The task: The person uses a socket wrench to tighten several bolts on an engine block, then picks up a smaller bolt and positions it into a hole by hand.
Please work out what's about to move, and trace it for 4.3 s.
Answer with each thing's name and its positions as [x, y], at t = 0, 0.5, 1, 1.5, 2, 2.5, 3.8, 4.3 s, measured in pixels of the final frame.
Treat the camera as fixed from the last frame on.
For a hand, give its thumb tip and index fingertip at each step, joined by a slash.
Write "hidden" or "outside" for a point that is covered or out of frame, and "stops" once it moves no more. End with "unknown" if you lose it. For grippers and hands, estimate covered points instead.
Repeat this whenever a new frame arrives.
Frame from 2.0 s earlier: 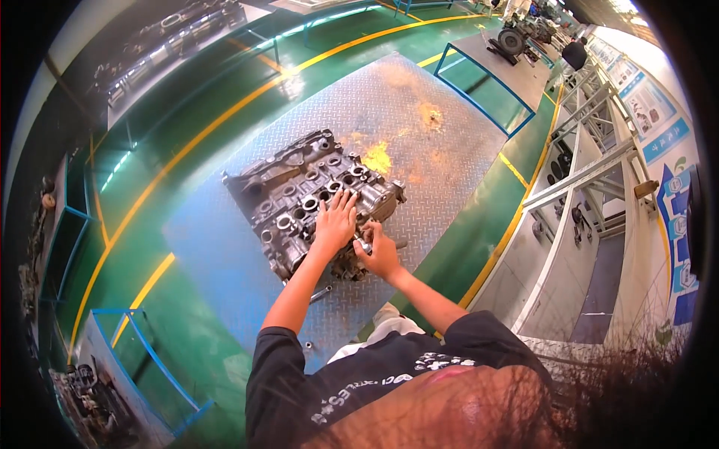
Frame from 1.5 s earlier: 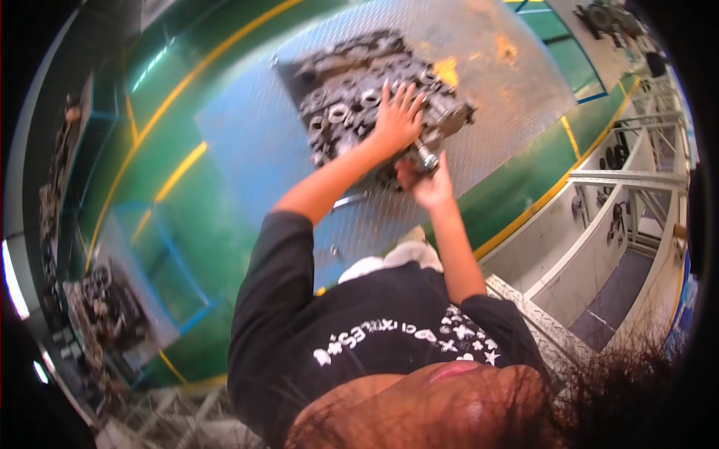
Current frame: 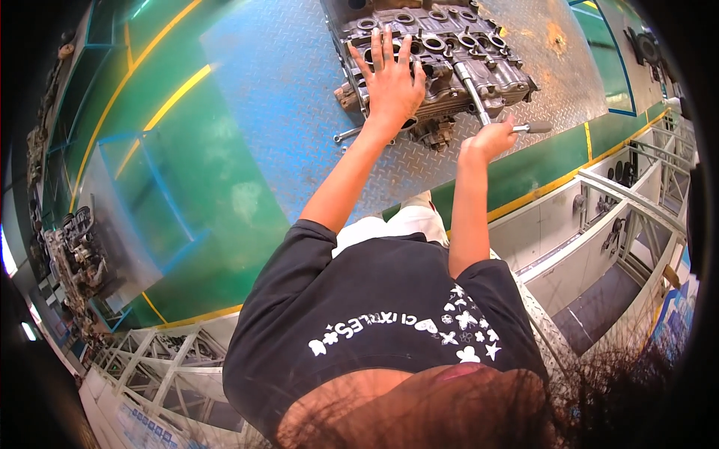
ratchet wrench with extension and socket: [494, 127] [495, 126] [508, 121] [511, 107] [512, 108] [488, 120] [398, 116] [483, 116]
left hand: [419, 65]/[407, 38] [417, 66]/[408, 38] [420, 68]/[410, 41] [419, 67]/[408, 39] [406, 56]/[400, 34] [376, 67]/[367, 45] [379, 69]/[367, 45] [370, 64]/[365, 41]
right hand: [512, 124]/[511, 116] [506, 123]/[506, 118] [514, 119]/[526, 114] [506, 105]/[522, 91] [508, 101]/[513, 89] [475, 118]/[487, 101] [420, 118]/[406, 105] [483, 114]/[507, 105]

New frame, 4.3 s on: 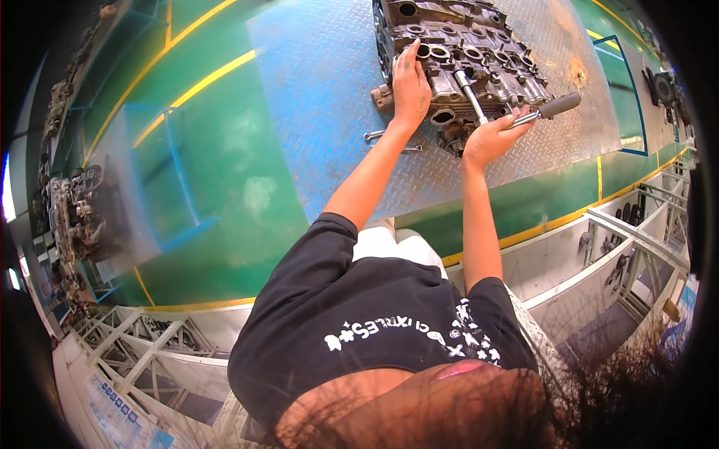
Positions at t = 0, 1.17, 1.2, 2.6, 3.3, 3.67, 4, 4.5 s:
ratchet wrench with extension and socket: [512, 122] [511, 121] [511, 119] [503, 125] [508, 146] [492, 132] [502, 123] [491, 127]
left hand: [419, 63]/[418, 42] [433, 63]/[427, 40] [434, 63]/[429, 40] [425, 68]/[418, 48] [442, 61]/[437, 53] [463, 79]/[473, 63] [457, 79]/[462, 61] [467, 75]/[472, 60]
right hand: [512, 120]/[533, 114] [507, 112]/[537, 110] [505, 109]/[534, 104] [498, 123]/[508, 118] [515, 143]/[508, 145] [496, 128]/[501, 124] [502, 121]/[506, 119] [497, 125]/[501, 117]

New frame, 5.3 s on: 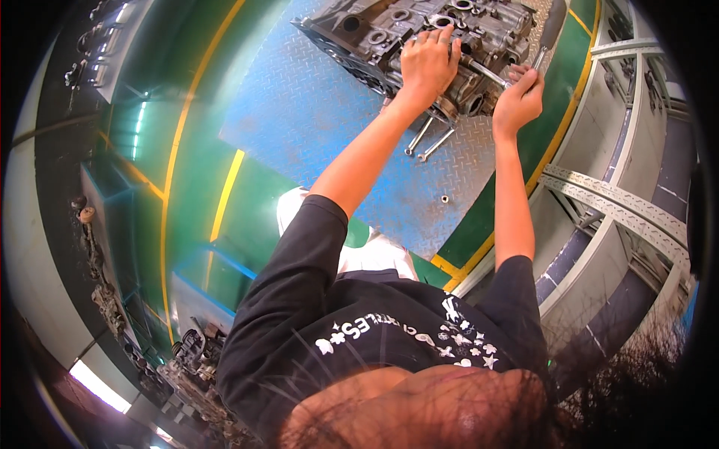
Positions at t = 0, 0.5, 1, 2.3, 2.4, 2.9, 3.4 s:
ratchet wrench with extension and socket: [530, 74] [525, 77] [534, 82] [517, 94] [539, 74] [531, 79] [509, 105]
left hand: [458, 41]/[450, 28] [456, 41]/[450, 27] [450, 42]/[450, 28] [454, 47]/[456, 30] [450, 45]/[452, 30] [502, 98]/[508, 86] [513, 98]/[519, 89]
right hand: [528, 71]/[517, 72] [516, 71]/[519, 76] [530, 75]/[517, 89] [510, 86]/[514, 88] [531, 73]/[523, 78] [519, 79]/[523, 72] [456, 118]/[489, 104]

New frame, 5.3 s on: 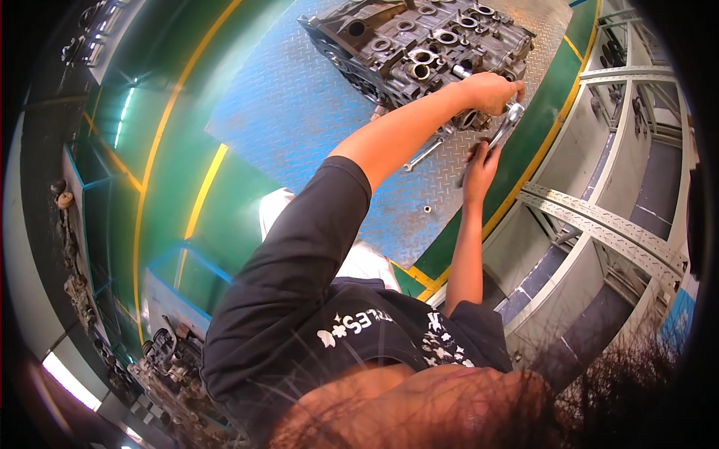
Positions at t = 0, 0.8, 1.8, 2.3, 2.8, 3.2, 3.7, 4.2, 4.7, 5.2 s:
ratchet wrench with extension and socket: [504, 128] [499, 127] [515, 114] [494, 125] [497, 125] [503, 126] [504, 127] [523, 112] [500, 123] [510, 130]
right hand: [483, 141]/[477, 140] [476, 144]/[478, 137] [509, 121]/[516, 119] [455, 155]/[457, 163] [468, 158]/[468, 166] [473, 160]/[479, 163] [462, 163]/[459, 171] [514, 134]/[519, 128] [462, 166]/[463, 168] [465, 170]/[466, 170]

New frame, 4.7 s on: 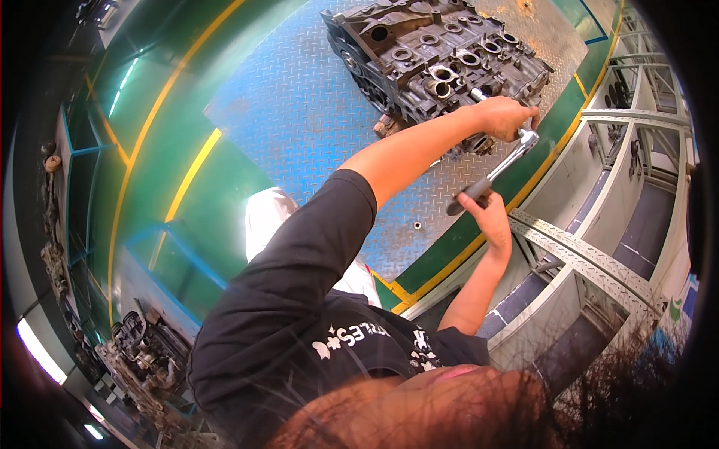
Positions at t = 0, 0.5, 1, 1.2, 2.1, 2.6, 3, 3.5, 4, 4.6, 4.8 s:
ratchet wrench with extension and socket: [512, 156] [520, 165] [537, 149] [521, 149] [524, 161] [538, 151] [520, 158] [529, 149] [518, 157] [524, 141] [509, 174]
left hand: [518, 142]/[535, 129] [516, 143]/[531, 133] [526, 146]/[540, 135] [522, 141]/[536, 128] [521, 141]/[537, 131] [525, 145]/[542, 133] [521, 141]/[542, 131] [520, 143]/[541, 132] [509, 137]/[539, 102] [444, 59]/[446, 43] [452, 64]/[448, 45]
right hand: [469, 192]/[469, 195] [469, 197]/[470, 196] [530, 161]/[537, 155] [492, 189]/[494, 187] [470, 199]/[466, 194] [520, 166]/[526, 159] [468, 194]/[468, 187] [507, 169]/[517, 163] [535, 138]/[526, 144] [539, 143]/[533, 142] [540, 152]/[525, 158]

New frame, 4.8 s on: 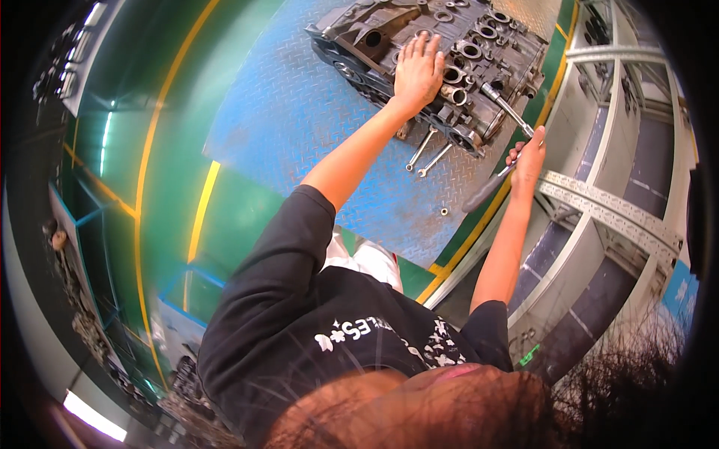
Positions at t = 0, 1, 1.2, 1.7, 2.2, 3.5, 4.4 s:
ratchet wrench with extension and socket: [519, 153] [538, 174] [520, 208] [453, 263] [460, 254] [472, 255] [417, 242]
left hand: [445, 56]/[435, 36] [437, 59]/[427, 43] [467, 80]/[469, 68] [468, 102]/[491, 74] [470, 100]/[494, 71] [488, 117]/[494, 83] [490, 106]/[489, 74]
right hand: [545, 127]/[530, 133] [555, 163]/[546, 169] [539, 203]/[530, 208] [468, 251]/[462, 257] [471, 242]/[465, 249] [484, 240]/[477, 247] [428, 220]/[422, 227]

